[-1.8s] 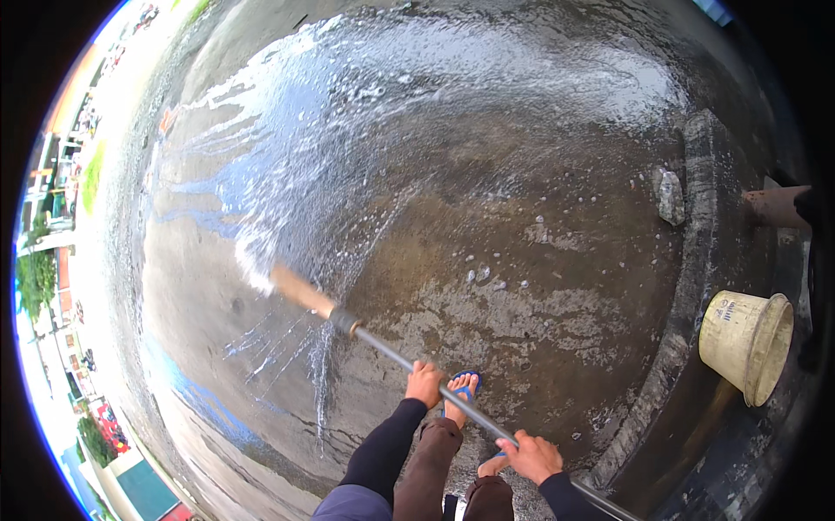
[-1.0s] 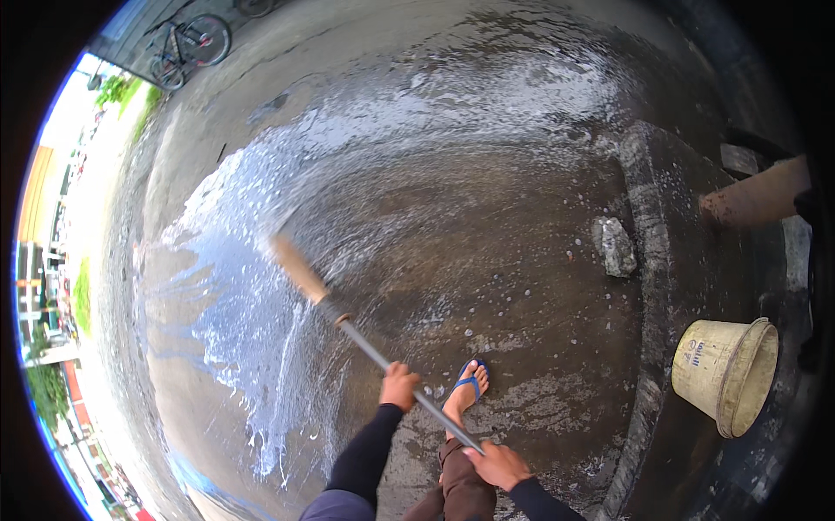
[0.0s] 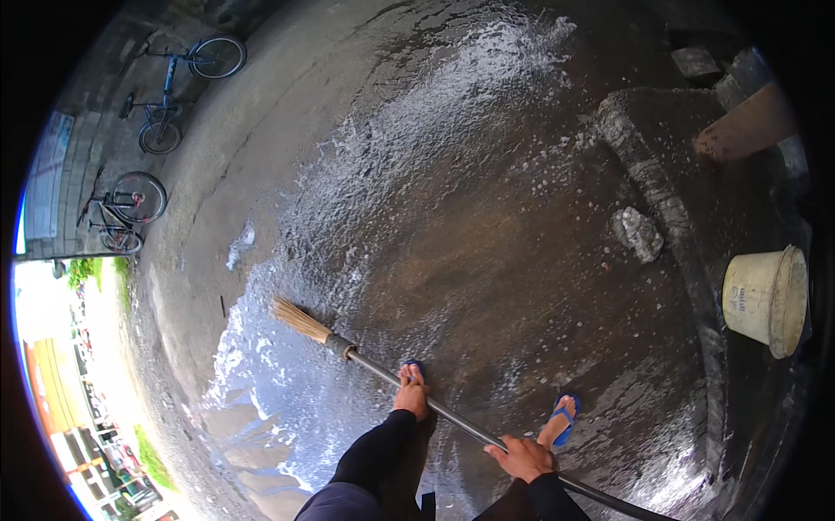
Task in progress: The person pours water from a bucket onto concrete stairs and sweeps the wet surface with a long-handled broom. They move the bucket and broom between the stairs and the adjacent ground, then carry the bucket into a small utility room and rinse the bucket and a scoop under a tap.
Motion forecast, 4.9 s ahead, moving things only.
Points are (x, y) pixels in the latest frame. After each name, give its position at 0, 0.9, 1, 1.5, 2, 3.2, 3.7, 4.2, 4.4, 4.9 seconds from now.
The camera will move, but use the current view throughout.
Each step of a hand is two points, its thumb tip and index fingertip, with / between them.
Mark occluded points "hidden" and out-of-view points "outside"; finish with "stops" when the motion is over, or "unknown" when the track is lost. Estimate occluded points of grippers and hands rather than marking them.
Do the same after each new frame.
long-handled stick broom: (398, 382) (332, 342) (343, 333) (432, 128) (359, 173) (417, 31) outside (444, 3) (494, 31) (555, 108)
black plastic water scoop: hidden hidden hidden hidden hidden hidden hidden (771, 284) (771, 284) (734, 287)
left hand: (428, 393)/(428, 389) (359, 358)/(360, 353) (376, 354)/(377, 347) (446, 165)/(452, 159) (383, 212)/(389, 208) (431, 71)/(436, 66) outside outside outside outside
right hand: (494, 452)/(510, 452) (402, 403)/(427, 409) (419, 403)/(444, 410) (452, 233)/(460, 260) (426, 237)/(448, 263) (456, 52)/(488, 51) (702, 301)/(689, 304) (740, 365)/(733, 366) (769, 339)/(764, 341) (726, 312)/(722, 314)

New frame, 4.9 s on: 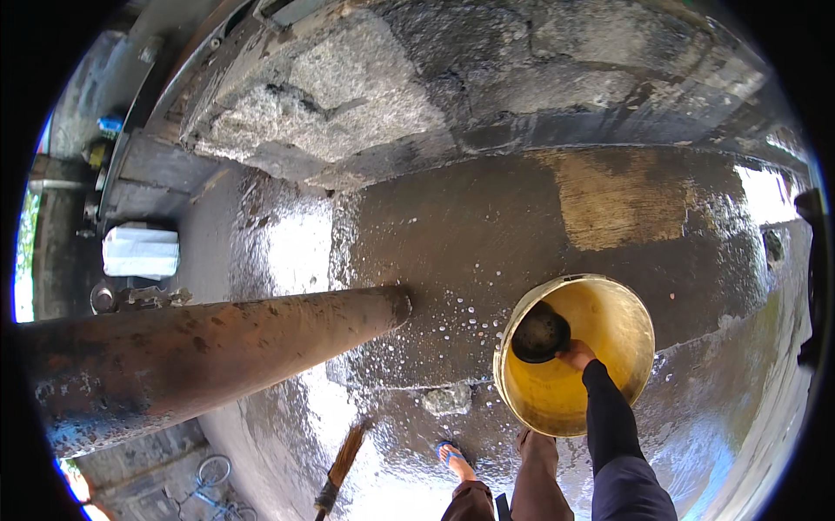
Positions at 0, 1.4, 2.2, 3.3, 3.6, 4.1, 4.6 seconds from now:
long-handled stick broom: (327, 495) outside outside outside outside outside outside
black plastic water scoop: (540, 333) (352, 511) (211, 441) (556, 346) (488, 430) (186, 486) (536, 410)
right hand: (557, 357)/(563, 346) outside (225, 469)/(250, 478) (593, 369)/(598, 372) (506, 474)/(511, 460) outside/(224, 516) (536, 454)/(549, 428)

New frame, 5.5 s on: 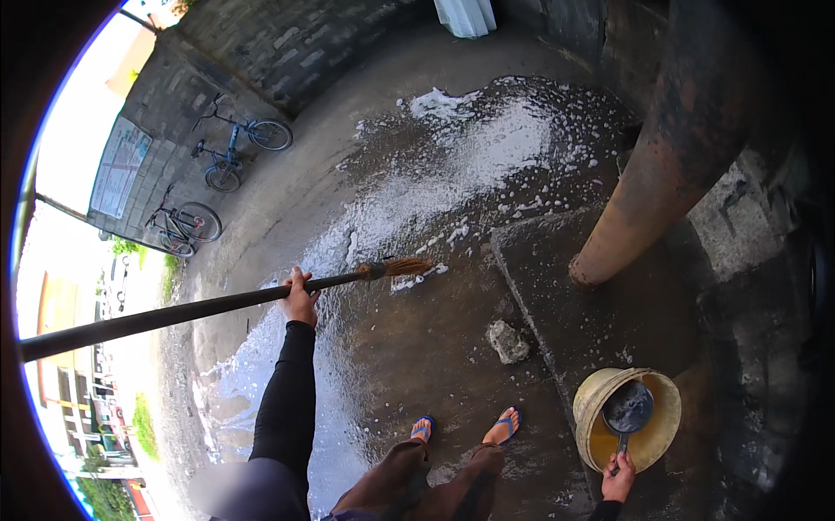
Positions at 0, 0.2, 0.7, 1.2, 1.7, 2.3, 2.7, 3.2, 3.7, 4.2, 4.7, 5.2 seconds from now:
long-handled stick broom: (295, 289) (301, 264) (283, 159) (346, 177) (421, 383) (360, 280) (323, 295) (371, 204) (321, 286) (328, 271) (331, 359) (320, 389)
black plastic water scoop: (628, 408) (637, 405) (514, 200) (625, 420) stops
left hand: (294, 268)/(299, 278) (306, 241)/(312, 252) (291, 140)/(296, 153) (350, 194)/(354, 192) (430, 425)/(434, 422) (364, 305)/(367, 302) (338, 317)/(341, 313) (381, 223)/(384, 219) (333, 308)/(338, 306) (338, 293)/(340, 288) (336, 381)/(341, 380) (315, 409)/(319, 408)
right hand: (622, 452)/(620, 451) (600, 450)/(605, 440) (438, 281)/(449, 263) (569, 456)/(610, 444) outside (348, 354)/(357, 370) (334, 347)/(344, 361) (359, 265)/(360, 279) (322, 333)/(329, 345) (326, 332)/(335, 345) (308, 435)/(311, 445) (278, 450)/(278, 459)

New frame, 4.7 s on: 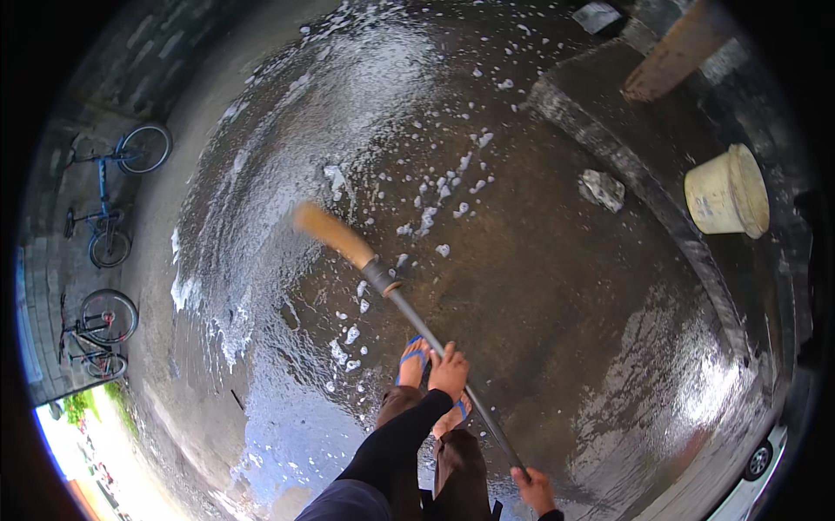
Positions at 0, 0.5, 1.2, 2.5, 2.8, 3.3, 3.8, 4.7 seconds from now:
long-handled stick broom: (434, 345) (442, 403) (438, 471) (784, 299) (744, 160) (703, 167) (718, 173) (791, 228)
pale yellow plastic bucket: (728, 193) (728, 193) (728, 193) (728, 193) (728, 193) (728, 193) (732, 200) (789, 251)
black plastic water scoop: (736, 197) (736, 197) (736, 197) (736, 197) (736, 197) (736, 197) (736, 197) (749, 253)
left hand: (460, 371)/(461, 364) (450, 434)/(456, 428) (439, 486)/(442, 482) (776, 320)/(773, 315) (743, 184)/(743, 179) (708, 183)/(696, 170) (726, 185)/(713, 175) (799, 249)/(785, 228)
right hand: (511, 468)/(517, 476) outside outside outside (732, 434)/(726, 434) (772, 250)/(768, 251) (738, 216)/(735, 223) (754, 254)/(748, 250)

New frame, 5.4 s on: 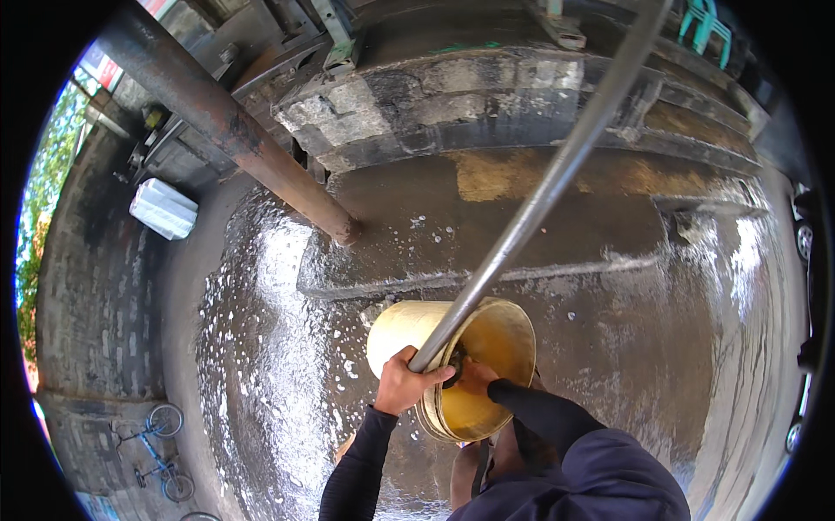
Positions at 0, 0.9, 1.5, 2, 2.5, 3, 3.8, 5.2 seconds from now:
long-handled stick broom: (424, 358) (351, 479) (327, 493) (327, 496) outside outside outside outside
pale yellow plastic bucket: (453, 365) (409, 485) (391, 494) (380, 492) (358, 514) outside outside outside
black plastic water scoop: (453, 369) (398, 450) (386, 473) (379, 471) (363, 468) (503, 356) (439, 475) outside
left hand: (450, 374)/(421, 371) (382, 489)/(371, 485) (360, 499)/(350, 500) (349, 496)/(344, 495) outside outside outside outside
right hand: (457, 380)/(462, 363) (393, 441)/(382, 421) (388, 465)/(389, 460) (397, 484)/(401, 477) (382, 472)/(390, 477) (526, 388)/(509, 399) (464, 485)/(466, 476) outside

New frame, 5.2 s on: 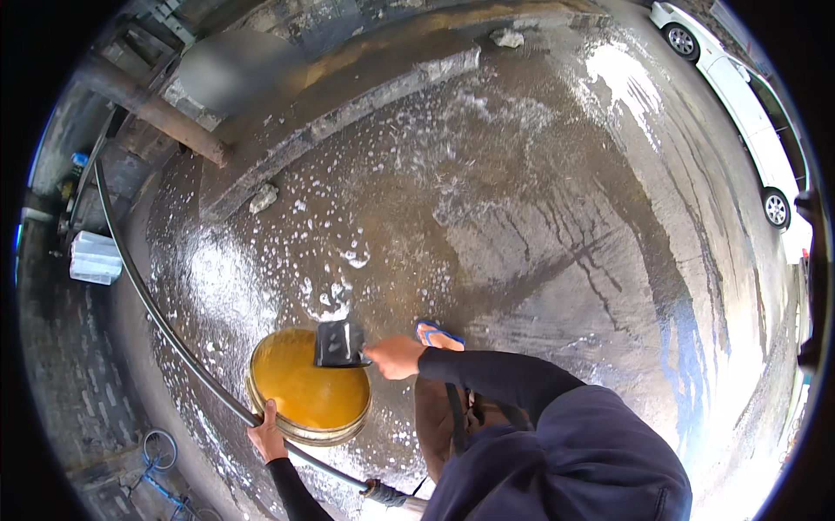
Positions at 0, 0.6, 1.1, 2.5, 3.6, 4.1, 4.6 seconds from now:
long-handled stick broom: (254, 422) (298, 485) (301, 511) (312, 460) (293, 111) (237, 102) (326, 24)
pale yellow plastic bucket: (309, 386) (342, 469) (319, 512) (330, 475) (406, 171) (599, 167) (613, 212)
black plastic water scoop: (339, 344) (342, 457) (352, 456) (357, 430) (523, 187) (667, 249) (700, 272)
left hand: (270, 402)/(267, 407) (325, 477)/(313, 474) (319, 507)/(313, 512) (336, 460)/(323, 464) (325, 113)/(316, 121) (253, 101)/(257, 98) (336, 28)/(337, 27)
right hand: (380, 366)/(380, 357) (362, 471)/(369, 469) (368, 465)/(372, 467) (370, 476)/(378, 470) (490, 192)/(477, 206) (651, 235)/(638, 226) (671, 241)/(658, 256)

